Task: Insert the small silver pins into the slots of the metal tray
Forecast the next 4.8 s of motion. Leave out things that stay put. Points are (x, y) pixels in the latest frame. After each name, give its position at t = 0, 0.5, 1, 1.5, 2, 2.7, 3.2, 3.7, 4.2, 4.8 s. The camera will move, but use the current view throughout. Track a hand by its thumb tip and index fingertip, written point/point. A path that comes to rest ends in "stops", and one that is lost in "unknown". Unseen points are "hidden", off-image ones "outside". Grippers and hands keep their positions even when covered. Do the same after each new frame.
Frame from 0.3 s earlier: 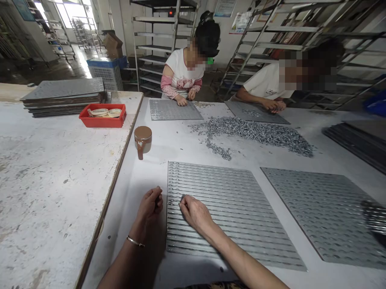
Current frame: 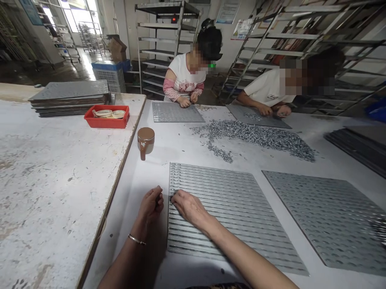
handful of small silver pins: (158, 201) (158, 202) (159, 200) (156, 199) (159, 202) (162, 204) (164, 204) (172, 216) hidden hidden
left hand: (161, 186)/(159, 193) (163, 187)/(160, 194) (166, 190)/(165, 187) (160, 185)/(159, 186) (163, 186)/(161, 193) (174, 194)/(169, 201) (169, 189)/(170, 196) (175, 192)/(184, 203) (180, 199)/(178, 208) (166, 190)/(164, 189)
right hand: (175, 201)/(173, 205) (172, 200)/(172, 204) (187, 203)/(187, 208) (185, 209)/(185, 215) (177, 207)/(175, 208) (183, 210)/(186, 214) (185, 210)/(185, 213) (179, 210)/(174, 214) (182, 206)/(181, 209) (180, 205)/(182, 212)

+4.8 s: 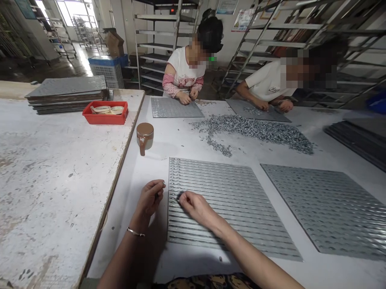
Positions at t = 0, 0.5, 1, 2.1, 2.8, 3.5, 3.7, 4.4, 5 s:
ridged grey metal tray: (221, 205) (221, 205) (221, 205) (221, 205) (221, 205) (225, 190) (227, 190) (219, 190) (219, 190)
handful of small silver pins: hidden (159, 199) hidden hidden (160, 198) (161, 194) (169, 204) (162, 198) (156, 193)
left hand: (165, 183)/(163, 184) (167, 185)/(166, 186) (181, 198)/(176, 199) (171, 186)/(168, 193) (163, 181)/(165, 187) (165, 183)/(165, 182) (176, 191)/(178, 190) (182, 193)/(179, 203) (159, 181)/(159, 182)
right hand: (179, 199)/(181, 205) (177, 205)/(175, 208) (181, 198)/(182, 203) (184, 202)/(186, 208) (185, 204)/(185, 207) (199, 224)/(203, 222) (196, 215)/(198, 216) (181, 195)/(181, 201) (183, 196)/(182, 200)

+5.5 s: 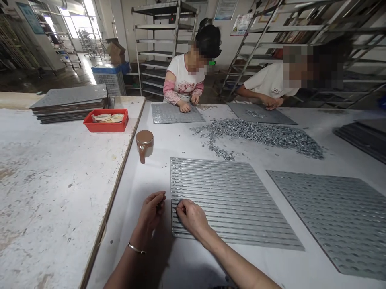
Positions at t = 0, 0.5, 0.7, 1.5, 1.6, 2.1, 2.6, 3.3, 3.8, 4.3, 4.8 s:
handful of small silver pins: (159, 208) (162, 209) (162, 210) (166, 212) (166, 211) (173, 218) (164, 212) (153, 203) (165, 212) stops
left hand: (165, 194)/(164, 194) (183, 209)/(179, 210) (180, 204)/(177, 209) (171, 196)/(174, 202) (169, 195)/(172, 201) (172, 196)/(180, 202) (181, 207)/(177, 214) (158, 193)/(156, 189) (169, 194)/(173, 199) unknown
right hand: (181, 208)/(179, 212) (184, 209)/(184, 213) (186, 206)/(188, 214) (186, 209)/(181, 212) (186, 211)/(182, 215) (180, 216)/(172, 217) (185, 208)/(184, 213) (182, 213)/(182, 219) (181, 206)/(182, 210) (185, 215)/(180, 216) (186, 210)/(187, 219)

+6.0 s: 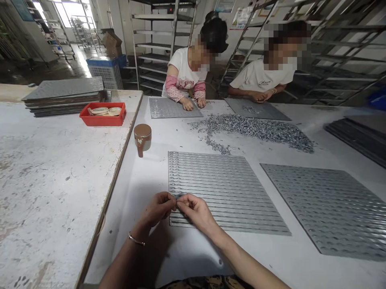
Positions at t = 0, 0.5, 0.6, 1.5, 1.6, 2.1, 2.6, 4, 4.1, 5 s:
handful of small silver pins: hidden hidden (160, 200) (168, 208) (163, 205) (163, 204) (161, 201) hidden hidden (159, 197)
left hand: (179, 202)/(174, 206) (165, 186)/(164, 192) (162, 183)/(167, 190) (173, 190)/(176, 199) (167, 186)/(170, 194) (166, 187)/(168, 193) (165, 186)/(167, 192) (181, 203)/(175, 209) (176, 197)/(171, 204) (155, 183)/(162, 180)
right hand: (177, 202)/(177, 206) (178, 207)/(174, 211) (178, 205)/(175, 209) (185, 203)/(187, 210) (184, 205)/(184, 210) (183, 206)/(179, 207) (175, 205)/(176, 211) (177, 201)/(180, 206) (178, 201)/(182, 208) (176, 205)/(174, 207)

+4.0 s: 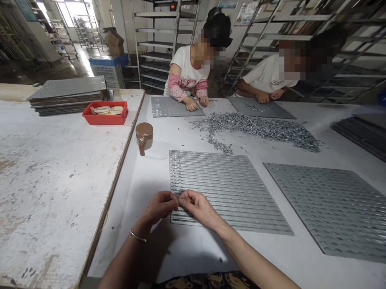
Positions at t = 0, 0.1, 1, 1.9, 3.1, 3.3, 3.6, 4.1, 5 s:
left hand: (182, 201)/(176, 207) (177, 195)/(172, 202) (157, 181)/(163, 178) (156, 182)/(159, 182) (163, 184)/(172, 183) (157, 182)/(164, 179) stops
right hand: (178, 199)/(181, 204) (180, 198)/(183, 206) (177, 203)/(175, 205) (187, 204)/(184, 206) (177, 201)/(175, 204) (179, 208)/(178, 212) (179, 215)/(176, 221) (179, 218)/(173, 220) (179, 208)/(176, 210)

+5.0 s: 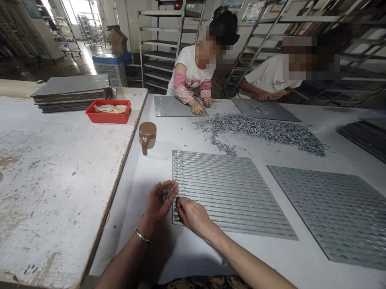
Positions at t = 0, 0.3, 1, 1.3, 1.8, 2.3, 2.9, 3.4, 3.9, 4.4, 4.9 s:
handful of small silver pins: (165, 194) (168, 195) (164, 194) (165, 194) (163, 194) (163, 194) (161, 192) (171, 200) (171, 192) (171, 184) hidden
left hand: (163, 183)/(169, 181) (162, 182)/(172, 180) (167, 184)/(167, 183) (166, 185)/(168, 184) (164, 184)/(166, 183) (163, 185)/(164, 184) (161, 184)/(160, 180) (174, 184)/(179, 183) unknown
right hand: (182, 208)/(179, 210) (178, 198)/(175, 200) (190, 214)/(189, 219) (191, 218)/(183, 218) (188, 214)/(185, 217) (180, 215)/(178, 219) (177, 209)/(175, 211) (172, 201)/(173, 200) (195, 216)/(189, 222) (211, 191)/(207, 196) (188, 151)/(187, 153)

